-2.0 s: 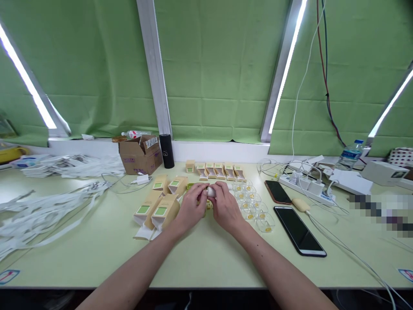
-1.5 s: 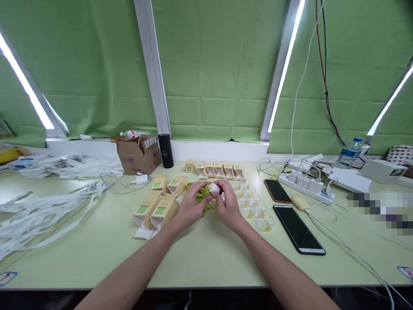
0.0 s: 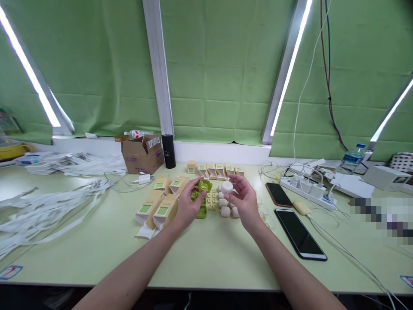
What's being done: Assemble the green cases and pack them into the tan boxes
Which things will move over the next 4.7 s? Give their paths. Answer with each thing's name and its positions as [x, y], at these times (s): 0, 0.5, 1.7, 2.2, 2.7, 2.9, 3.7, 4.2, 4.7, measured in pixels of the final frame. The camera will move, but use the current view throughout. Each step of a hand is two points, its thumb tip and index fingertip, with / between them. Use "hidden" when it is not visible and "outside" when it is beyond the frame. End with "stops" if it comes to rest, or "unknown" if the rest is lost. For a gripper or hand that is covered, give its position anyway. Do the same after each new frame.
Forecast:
white earbud case: [227, 187] [238, 219] [236, 219] [235, 222] hidden hidden hidden hidden hidden
open green case shell: [202, 189] [203, 189] [203, 189] [204, 189] [208, 187] [211, 191] [211, 194] stops
left hand: [206, 190]/[203, 178] [207, 192]/[203, 180] [207, 192]/[203, 180] [209, 193]/[204, 180] [210, 190]/[208, 189] [209, 191]/[212, 200] [211, 194]/[211, 188] [210, 193]/[211, 191] [209, 194]/[208, 195]
right hand: [223, 194]/[229, 177] [246, 226]/[235, 218] [246, 228]/[231, 216] [225, 192]/[218, 185] [211, 201]/[215, 183] [212, 200]/[215, 185] [215, 200]/[216, 187] [215, 199]/[215, 186] [214, 201]/[213, 188]

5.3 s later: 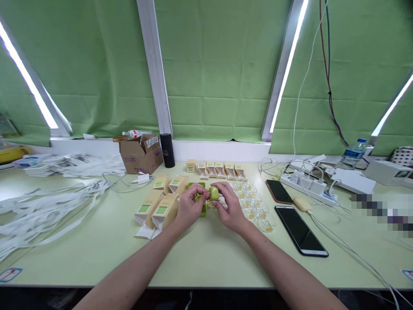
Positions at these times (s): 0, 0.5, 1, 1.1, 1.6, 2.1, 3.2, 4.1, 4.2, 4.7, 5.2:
open green case shell: [209, 195] [208, 194] [209, 193] [209, 193] [208, 195] [208, 197] [210, 195] [208, 191] [206, 190] [201, 186] [201, 187]
left hand: [209, 193]/[207, 196] [210, 193]/[209, 190] [211, 194]/[212, 182] [210, 194]/[212, 182] [211, 197]/[213, 186] [211, 200]/[217, 189] [210, 198]/[215, 188] [207, 194]/[212, 184] [206, 192]/[208, 181] [204, 188]/[202, 180] [205, 188]/[202, 183]
right hand: [214, 200]/[210, 186] [215, 194]/[211, 182] [213, 198]/[218, 177] [215, 197]/[218, 178] [219, 195]/[213, 191] [221, 195]/[211, 195] [219, 196]/[215, 201] [217, 199]/[212, 202] [218, 198]/[213, 201] [219, 204]/[217, 206] [218, 215]/[216, 214]

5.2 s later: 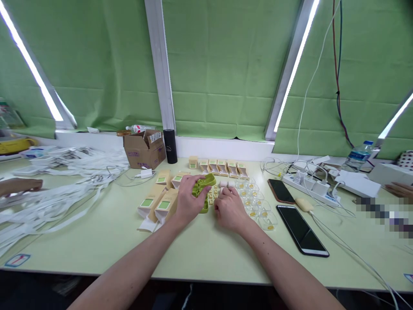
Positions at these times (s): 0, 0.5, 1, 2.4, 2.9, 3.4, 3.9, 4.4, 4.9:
open green case shell: [204, 183] [201, 180] [201, 180] [203, 218] stops
left hand: [208, 185]/[205, 179] [203, 180]/[201, 178] [199, 174]/[201, 183] [201, 222]/[201, 228] [199, 222]/[200, 226] [189, 194]/[192, 192] [191, 171]/[191, 164] [197, 172]/[198, 159] [201, 172]/[199, 162]
right hand: [219, 211]/[218, 211] [221, 209]/[219, 208] [218, 212]/[217, 210] [221, 191]/[224, 197] [221, 192]/[223, 198] [221, 192]/[222, 198] [225, 191]/[225, 195] stops

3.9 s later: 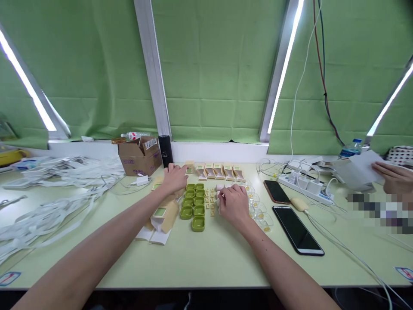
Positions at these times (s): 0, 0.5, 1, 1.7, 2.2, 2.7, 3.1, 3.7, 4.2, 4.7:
tan box with green label: [189, 167] [190, 166] [190, 166] [211, 168] [212, 188] [213, 192] [211, 190] [211, 191] [207, 188] [211, 191]
left hand: [187, 176]/[188, 169] [194, 176]/[194, 164] [198, 176]/[195, 166] [207, 175]/[206, 162] [204, 191]/[204, 174] [204, 191]/[201, 186] [203, 191]/[206, 185] [209, 195]/[206, 183] [208, 198]/[201, 185] [202, 200]/[207, 188]
right hand: [221, 195]/[221, 199] [220, 195]/[220, 199] [220, 195]/[220, 198] [221, 193]/[221, 182] [212, 201]/[216, 180] [213, 204]/[217, 182] [214, 203]/[219, 181] [215, 202]/[216, 181] [224, 195]/[223, 182] [214, 201]/[215, 187]

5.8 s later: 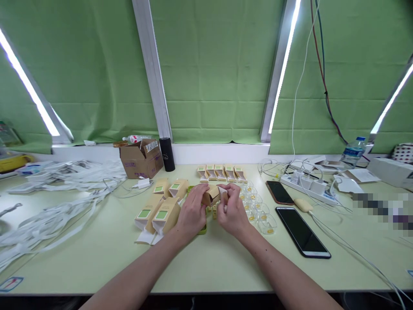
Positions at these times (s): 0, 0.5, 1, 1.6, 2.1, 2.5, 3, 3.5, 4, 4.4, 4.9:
tan box with green label: [212, 194] [214, 191] [212, 193] [208, 191] [207, 191] [207, 192] [210, 192] [207, 191] [208, 189] [210, 187] [206, 184]
green case with yellow ring: hidden hidden hidden [210, 191] [209, 191] [211, 193] [214, 195] [216, 191] [219, 198] [211, 209] [224, 224]
left hand: [201, 205]/[210, 188] [206, 204]/[210, 191] [206, 203]/[207, 182] [205, 200]/[204, 180] [202, 200]/[204, 181] [201, 201]/[208, 183] [204, 202]/[214, 185] [201, 200]/[209, 182] [199, 198]/[207, 180] [203, 200]/[213, 184] [197, 195]/[201, 176]
right hand: [220, 201]/[222, 188] [237, 187]/[237, 177] [230, 194]/[219, 185] [226, 193]/[221, 188] [220, 198]/[216, 190] [219, 194]/[216, 195] [218, 194]/[217, 198] [222, 189]/[221, 190] [224, 188]/[226, 192] [208, 197]/[214, 202] [224, 216]/[224, 220]

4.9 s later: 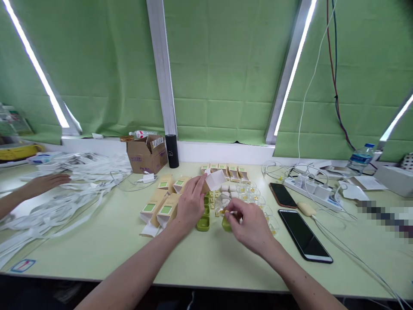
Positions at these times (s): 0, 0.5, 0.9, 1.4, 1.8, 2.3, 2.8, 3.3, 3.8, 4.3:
green case with yellow ring: [228, 222] [233, 249] [225, 220] [226, 225] [227, 226] stops
left hand: [201, 193]/[206, 174] [205, 192]/[200, 172] [205, 186]/[197, 171] [200, 184]/[199, 176] [199, 184]/[202, 175] [200, 185]/[206, 177] [202, 185]/[207, 180] [212, 196]/[209, 177] stops
right hand: [228, 214]/[228, 219] [235, 239]/[232, 240] [226, 211]/[226, 215] [227, 217]/[225, 220] [229, 219]/[227, 221] [227, 207]/[224, 203] [214, 188]/[212, 183] [220, 185]/[219, 181] [217, 188]/[219, 183] [216, 189]/[217, 185]

